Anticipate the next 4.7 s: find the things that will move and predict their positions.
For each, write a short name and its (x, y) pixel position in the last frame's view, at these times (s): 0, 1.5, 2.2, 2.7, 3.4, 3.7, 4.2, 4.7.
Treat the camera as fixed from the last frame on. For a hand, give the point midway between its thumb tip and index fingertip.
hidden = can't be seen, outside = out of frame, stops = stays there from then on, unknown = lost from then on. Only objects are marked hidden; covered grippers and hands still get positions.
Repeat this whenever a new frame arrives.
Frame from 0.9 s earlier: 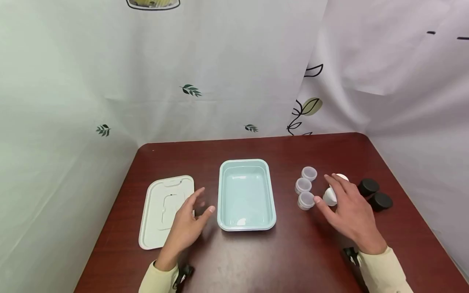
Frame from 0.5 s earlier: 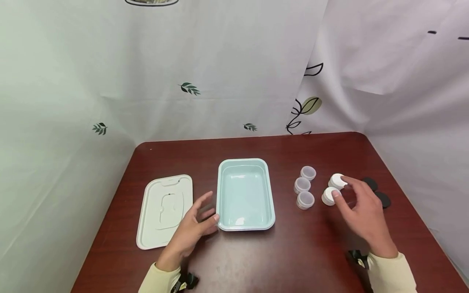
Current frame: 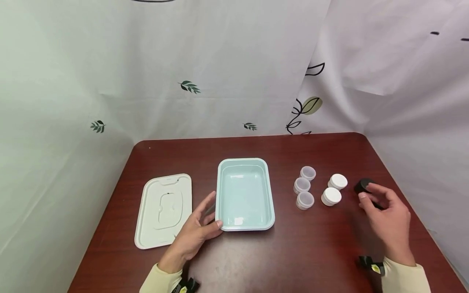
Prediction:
small black jar: (378, 201) (376, 202) (382, 196) (368, 171) (283, 156) (258, 159) (240, 169) (234, 173)
left hand: (216, 209) (214, 209) (215, 209) (216, 208) (218, 211) (220, 215) stops
right hand: (367, 191) (382, 199) (389, 194) (376, 170) (284, 153) (256, 158) (237, 169) (230, 173)

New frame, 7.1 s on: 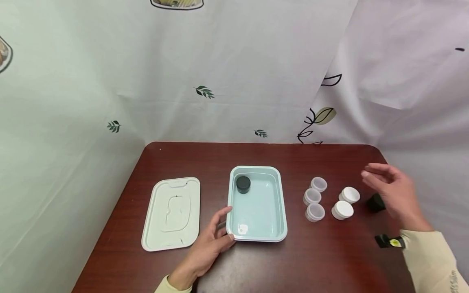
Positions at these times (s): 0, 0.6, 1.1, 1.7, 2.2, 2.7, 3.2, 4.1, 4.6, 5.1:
small black jar: (377, 203) (377, 203) (377, 202) (376, 202) (374, 178) (341, 163) (306, 158) (254, 182) (245, 191) (242, 195)
right hand: (366, 172) (394, 189) (379, 196) (379, 199) (379, 177) (345, 160) (308, 155) (251, 183) (241, 192) (238, 196)

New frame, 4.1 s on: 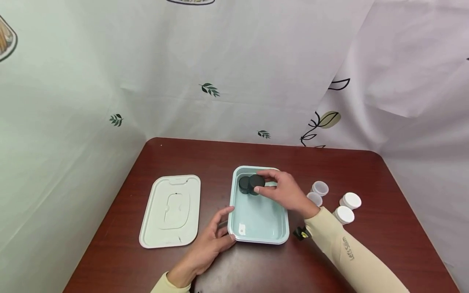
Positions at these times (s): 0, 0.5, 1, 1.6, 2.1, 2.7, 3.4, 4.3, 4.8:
small black jar: (256, 184) (247, 192) (244, 196) stops
right hand: (253, 184) (242, 193) (239, 197) (241, 198) (245, 194) (283, 183) (334, 191) (346, 213) (347, 215)

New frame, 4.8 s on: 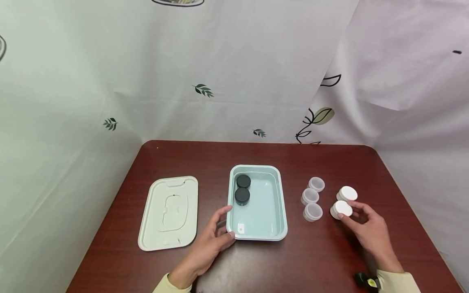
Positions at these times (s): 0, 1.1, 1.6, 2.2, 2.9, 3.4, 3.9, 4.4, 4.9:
small white jar: (341, 210) (337, 188) (315, 181) (283, 185) (253, 198) (240, 210) (240, 213) stops
right hand: (343, 210) (340, 188) (316, 182) (282, 186) (251, 200) (237, 212) (236, 215) (238, 214) (247, 205)

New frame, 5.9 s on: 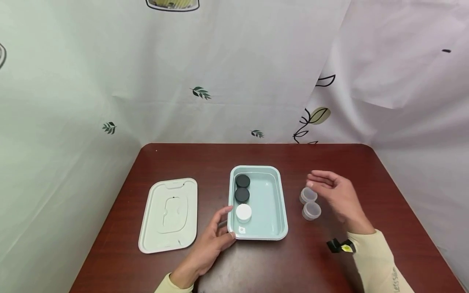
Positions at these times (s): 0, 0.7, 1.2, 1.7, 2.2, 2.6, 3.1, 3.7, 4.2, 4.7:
small white jar: (344, 193) (344, 193) (344, 193) (342, 193) (342, 193) (343, 187) (334, 177) (304, 177) (279, 188) (258, 210)
right hand: (308, 180) (358, 188) (356, 193) (345, 194) (343, 194) (347, 188) (339, 179) (306, 177) (278, 190) (256, 212)

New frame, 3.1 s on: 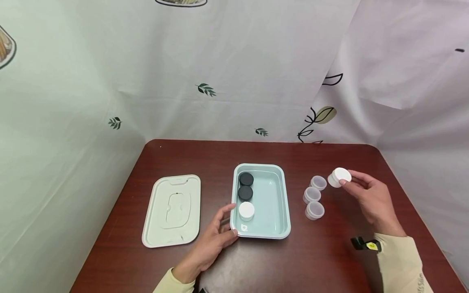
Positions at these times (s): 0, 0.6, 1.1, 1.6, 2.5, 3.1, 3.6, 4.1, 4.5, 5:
small white jar: (339, 177) (308, 177) (283, 187) (261, 208) (252, 220) (245, 223) stops
right hand: (343, 179) (310, 177) (282, 189) (259, 211) (250, 226) (245, 226) (242, 227) (243, 227) (247, 220) (273, 196)

